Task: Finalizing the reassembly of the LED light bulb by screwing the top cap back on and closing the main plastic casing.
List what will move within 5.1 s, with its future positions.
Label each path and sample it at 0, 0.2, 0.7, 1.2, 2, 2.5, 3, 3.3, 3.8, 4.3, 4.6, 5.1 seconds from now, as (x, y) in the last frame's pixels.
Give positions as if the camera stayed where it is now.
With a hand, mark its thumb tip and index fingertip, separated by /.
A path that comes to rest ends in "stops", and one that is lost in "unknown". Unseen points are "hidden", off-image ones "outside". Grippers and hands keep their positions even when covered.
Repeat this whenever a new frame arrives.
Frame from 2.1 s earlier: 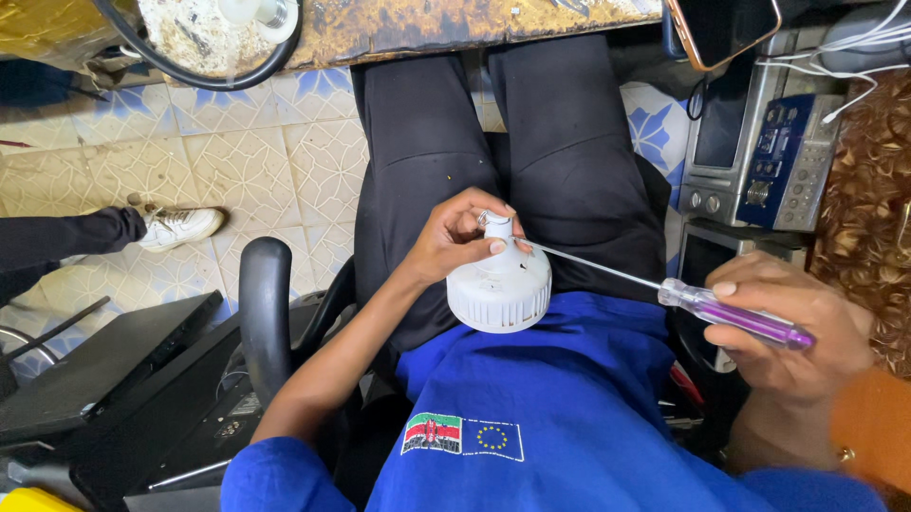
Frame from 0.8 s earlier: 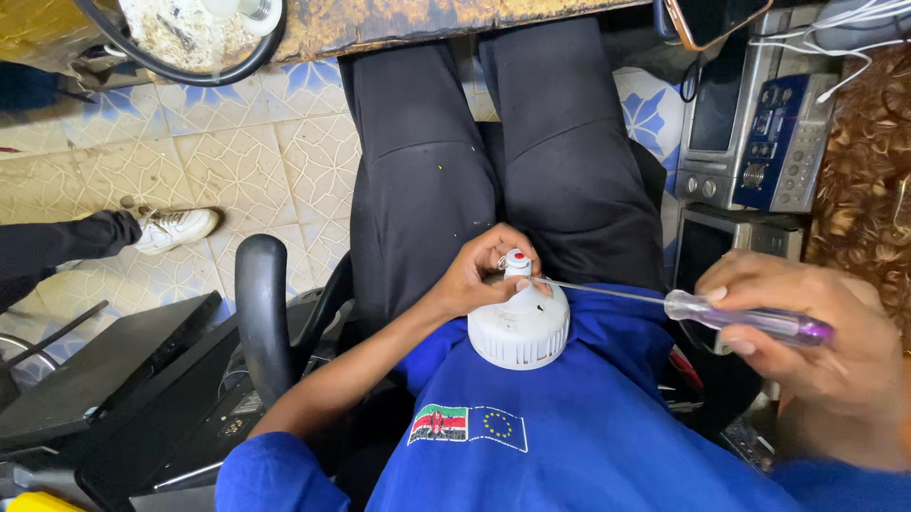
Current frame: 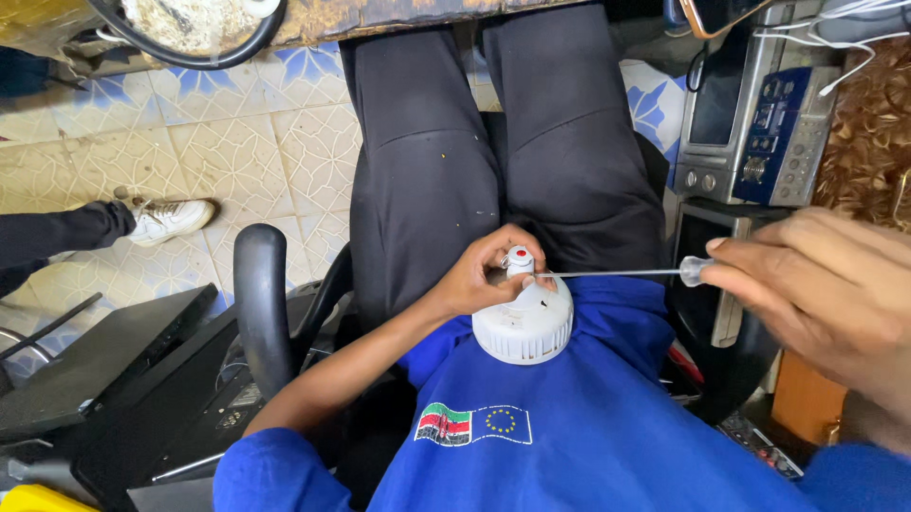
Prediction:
purple-handled screwdriver: (686, 270) (678, 274) (669, 286) (671, 283) (662, 230) (659, 254) (659, 272) (659, 286) (654, 278) (657, 266) (655, 274) (663, 279)
left hand: (535, 277)/(537, 265) (535, 276)/(536, 266) (522, 277)/(539, 270) (515, 275)/(535, 268) (519, 277)/(532, 270) (517, 277)/(532, 267) (519, 273)/(534, 267) (519, 272)/(534, 264) (518, 267)/(532, 263) stops
right hand: (708, 289)/(713, 241) (724, 320)/(686, 251) (726, 319)/(682, 271) (701, 306)/(696, 253) (692, 225)/(690, 210) (710, 265)/(680, 226) (694, 283)/(689, 243) (690, 285)/(688, 247) (705, 296)/(665, 253) (710, 282)/(671, 255) (691, 298)/(676, 275) (687, 283)/(706, 266)

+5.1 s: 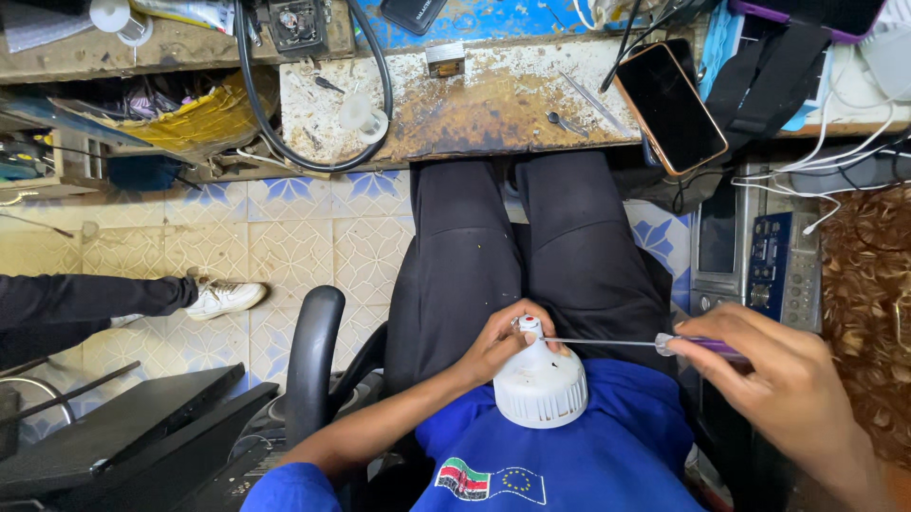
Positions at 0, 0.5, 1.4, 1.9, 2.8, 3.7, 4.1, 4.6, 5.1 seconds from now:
white LED bulb body: (539, 381) (538, 341) (475, 274) (530, 356) stops
purple-handled screwdriver: (652, 343) (601, 163) (510, 100) stops
left hand: (538, 334)/(549, 333) (527, 294)/(546, 290) (438, 249)/(468, 241) (532, 301)/(539, 293) (536, 296)/(536, 288) (527, 291)/(529, 290) stops
right hand: (674, 351)/(687, 337) (643, 196)/(630, 185) (556, 192)/(539, 177) (605, 266)/(597, 246) (570, 301)/(547, 275) (568, 304)/(544, 277) (592, 278)/(560, 256) (585, 285)/(553, 258) (570, 298)/(545, 269)

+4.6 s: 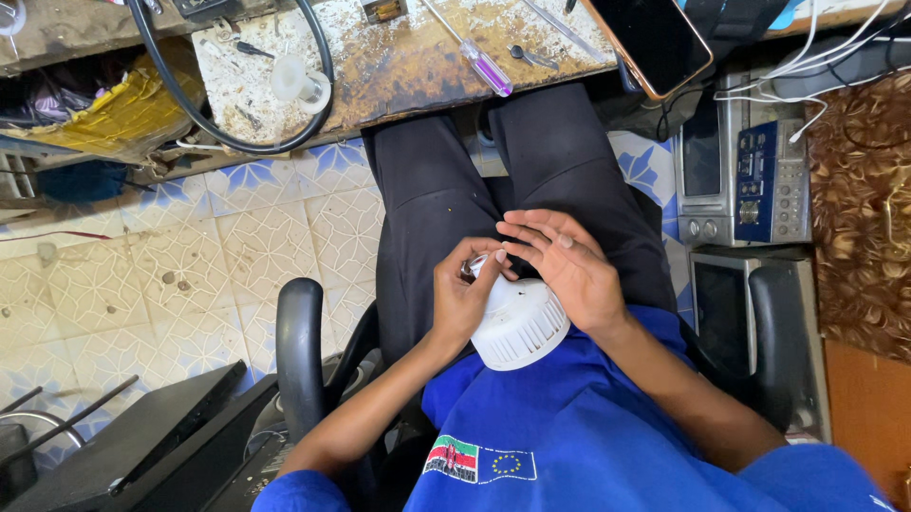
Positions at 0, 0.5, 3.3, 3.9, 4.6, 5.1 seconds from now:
white LED bulb body: (517, 320) (515, 320) (442, 234) (444, 246) (432, 237) (427, 230)
frosted plastic bulb cover: hidden hidden (830, 4) (524, 264) (499, 260) (505, 265)
left hand: (505, 251)/(506, 247) (505, 252)/(506, 251) (408, 195)/(430, 194) (404, 220)/(437, 212) (389, 215)/(413, 216) (382, 203)/(404, 199)
right hand: (563, 239)/(527, 214) (550, 255)/(520, 226) (802, 182)/(836, 140) (549, 307)/(528, 253) (558, 286)/(540, 227) (506, 334)/(544, 231)

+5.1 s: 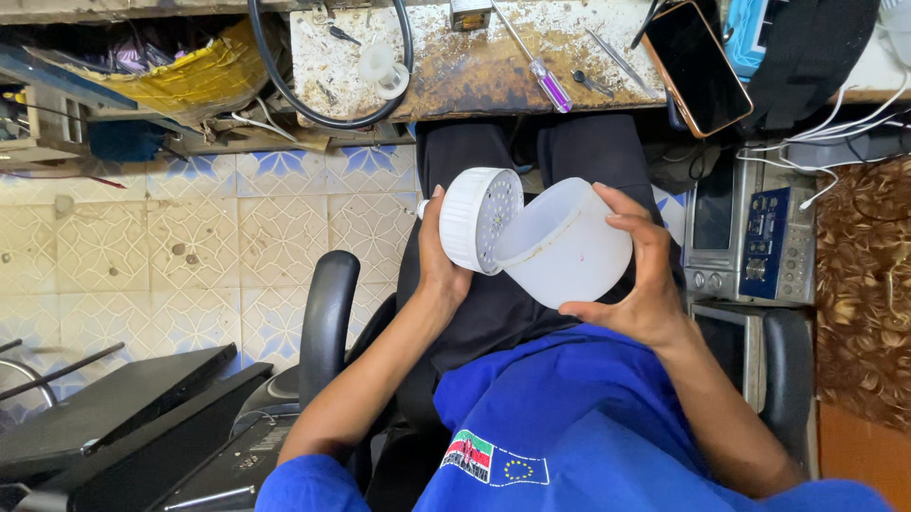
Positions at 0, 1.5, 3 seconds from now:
white LED bulb body: (477, 219) (490, 241) (490, 235)
frosted plastic bulb cover: (567, 245) (553, 273) (516, 293)
left hand: (442, 185)/(458, 189) (479, 194)/(506, 181) (494, 184)/(510, 194)
right hand: (556, 311)/(609, 217) (538, 326)/(568, 229) (524, 327)/(521, 224)

